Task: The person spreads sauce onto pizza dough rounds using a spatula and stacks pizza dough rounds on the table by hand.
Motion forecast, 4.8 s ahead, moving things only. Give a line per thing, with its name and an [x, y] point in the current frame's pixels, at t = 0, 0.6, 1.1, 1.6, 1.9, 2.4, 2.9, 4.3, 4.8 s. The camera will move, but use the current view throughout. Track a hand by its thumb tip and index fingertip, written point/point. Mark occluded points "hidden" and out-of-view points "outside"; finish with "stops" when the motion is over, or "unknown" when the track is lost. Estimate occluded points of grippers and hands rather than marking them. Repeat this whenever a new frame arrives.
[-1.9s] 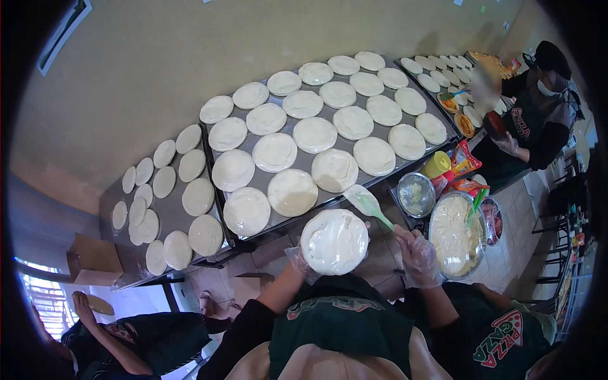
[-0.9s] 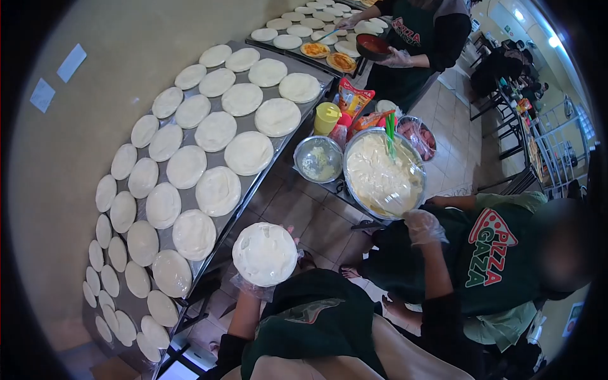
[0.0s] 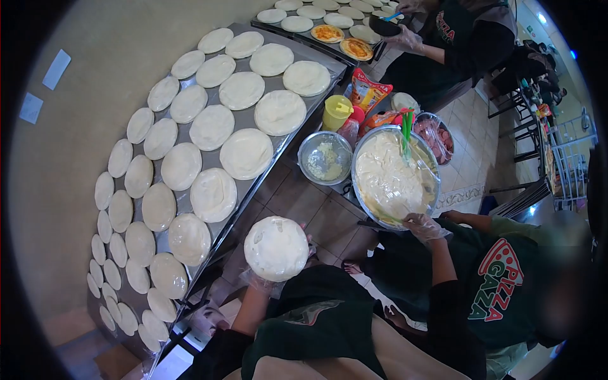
light green spatula: [400, 214] [299, 224] [236, 282] [215, 329] [200, 337] [181, 328] [166, 317] [170, 286] [193, 308]
pizza dough round: [276, 248] [275, 233] [234, 264] [203, 280] [186, 290] [168, 293] [170, 304] [187, 314] [181, 303]
left hand: [257, 231]/[286, 220] [250, 217]/[279, 200] [210, 249]/[231, 232] [183, 271]/[201, 252] [165, 285]/[174, 264] [150, 292]/[151, 269] [152, 298]/[155, 281] [167, 303]/[175, 292] [165, 301]/[167, 279]
right hand: [403, 225]/[404, 223] [352, 247]/[345, 240] [288, 286]/[272, 282] [253, 324]/[239, 323] [236, 337]/[222, 334] [221, 333]/[201, 331] [207, 323]/[179, 324] [213, 302]/[190, 294] [243, 318]/[219, 319]

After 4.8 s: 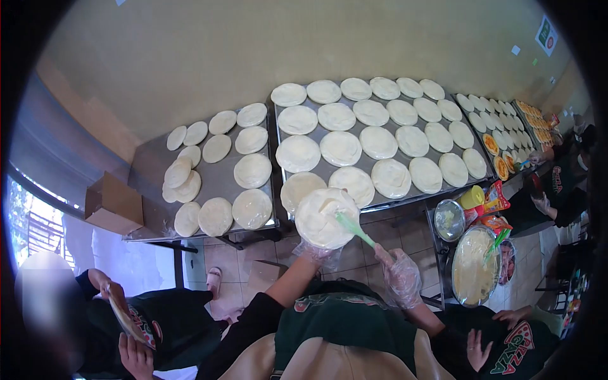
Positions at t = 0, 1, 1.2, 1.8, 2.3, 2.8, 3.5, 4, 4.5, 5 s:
light green spatula: [351, 227] [392, 210] [399, 199] [390, 213] [377, 222] [375, 193] [372, 232] [362, 227] [324, 179] [298, 154]
pizza dough round: [327, 218] [339, 213] [335, 207] [324, 179] [314, 184] [331, 193] [328, 208] [307, 211] [280, 199] [206, 181]
left hand: [316, 204]/[336, 193] [337, 209]/[340, 189] [316, 198]/[336, 184] [287, 181]/[308, 151] [282, 190]/[295, 160] [301, 182]/[326, 162] [316, 204]/[327, 182] [312, 205]/[314, 180] [287, 193]/[280, 173] [191, 180]/[202, 170]
right hand: [385, 263]/[377, 248] [407, 246]/[407, 234] [423, 233]/[421, 220] [426, 240]/[416, 234] [419, 244]/[410, 239] [417, 223]/[407, 217] [420, 248]/[413, 235] [409, 246]/[400, 236] [363, 210]/[353, 195] [326, 182]/[319, 167]

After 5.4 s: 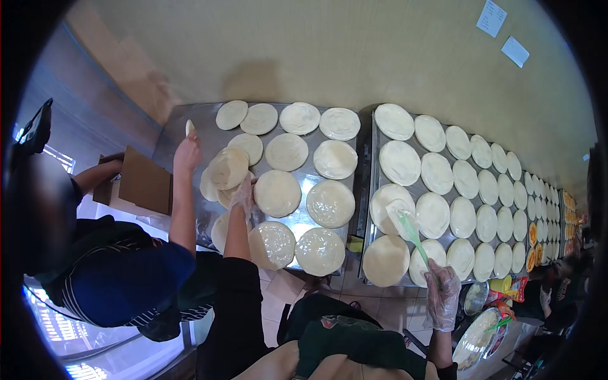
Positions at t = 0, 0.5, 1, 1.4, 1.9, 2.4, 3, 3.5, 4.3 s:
light green spatula: [409, 230] [420, 226] [425, 237] [425, 238] [382, 224] [431, 269] [471, 344] [472, 356] [461, 351]
pizza dough round: [287, 152] [287, 152] [287, 154] [280, 152] [354, 196] [425, 247] [464, 268] [476, 315] [484, 317]
left hand: [246, 171]/[263, 176] [276, 158]/[269, 156] [277, 153]/[266, 153] [271, 147]/[273, 149] [318, 193]/[336, 180] [414, 221]/[440, 231] [464, 246]/[475, 254] [475, 293]/[480, 303] [480, 297]/[483, 310]
right hand: [428, 277]/[431, 262] [427, 270]/[429, 258] [425, 280]/[424, 268] [422, 282]/[422, 272] [395, 274]/[398, 258] [422, 314]/[431, 300] [454, 372]/[459, 365] [464, 365]/[464, 363] [457, 358]/[456, 358]

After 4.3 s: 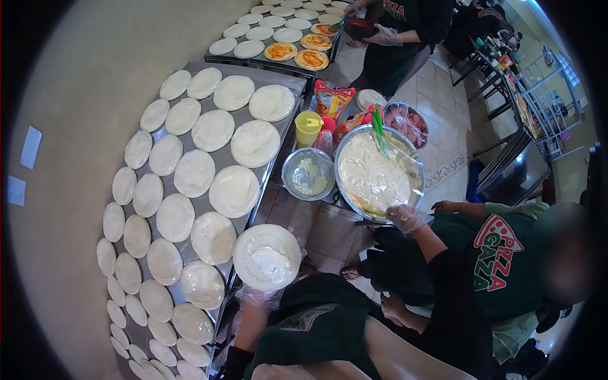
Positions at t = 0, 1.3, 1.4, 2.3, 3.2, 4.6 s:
light green spatula: [382, 207] [383, 203] [382, 203] [300, 223] [226, 368] [242, 363]
pizza dough round: [267, 257] [333, 211] [331, 208] [280, 217] [212, 328] [239, 359]
left hand: [245, 243]/[278, 228] [319, 202]/[336, 197] [315, 199]/[332, 191] [259, 211]/[281, 191] [192, 324]/[201, 309] [213, 351]/[234, 339]
right hand: [388, 218]/[389, 216] [408, 218]/[407, 217] [408, 218]/[407, 218] [341, 251]/[336, 242] outside/[262, 378] [291, 354]/[266, 362]

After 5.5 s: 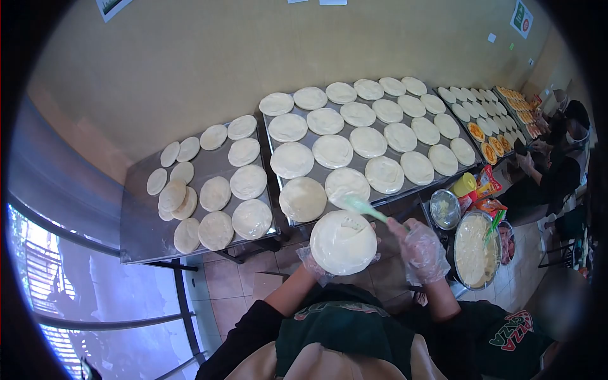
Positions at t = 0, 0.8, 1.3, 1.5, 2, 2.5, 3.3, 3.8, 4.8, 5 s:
light green spatula: [363, 208] [365, 219] [340, 232] [348, 209] [352, 223] [344, 244] [338, 227] [361, 196] [377, 212] [353, 229]
pizza dough round: [343, 242] [338, 247] [338, 248] [338, 247] [338, 245] [319, 224] [311, 219] [325, 220] [319, 218] [317, 221]
left hand: [333, 216]/[365, 217] [328, 218]/[362, 219] [328, 221]/[362, 221] [327, 221]/[361, 220] [327, 220]/[361, 218] [304, 210]/[327, 199] [296, 207]/[315, 187] [323, 216]/[330, 199] [313, 207]/[325, 189] [307, 211]/[321, 194]
right hand: [402, 242]/[390, 223] [402, 247]/[393, 233] [396, 245]/[381, 230] [395, 242]/[379, 227] [402, 246]/[387, 231] [398, 261]/[382, 248] [387, 250]/[371, 236] [397, 226]/[391, 212] [401, 248]/[400, 235] [387, 257]/[383, 245]

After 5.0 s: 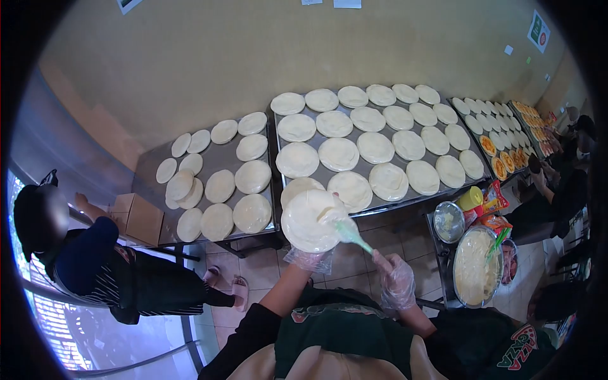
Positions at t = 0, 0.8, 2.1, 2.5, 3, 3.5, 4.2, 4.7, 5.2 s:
light green spatula: [349, 232] [370, 211] [342, 234] [350, 232] [353, 222] [350, 221] [328, 213] [314, 172] [288, 164]
pizza dough round: [313, 220] [326, 236] [317, 222] [304, 212] [295, 211] [293, 209] [287, 222] [213, 180] [211, 158]
left hand: [304, 210]/[320, 195] [315, 213]/[348, 211] [306, 206]/[330, 198] [285, 202]/[306, 185] [290, 204]/[297, 186] [285, 200]/[298, 183] [282, 219]/[287, 202] [196, 182]/[207, 169] [187, 155]/[205, 153]
right hand: [381, 264]/[376, 251] [397, 243]/[395, 228] [391, 245]/[379, 236] [393, 251]/[384, 240] [390, 251]/[382, 237] [383, 252]/[379, 239] [363, 240]/[360, 228] [333, 208]/[328, 194] [299, 195]/[294, 180]

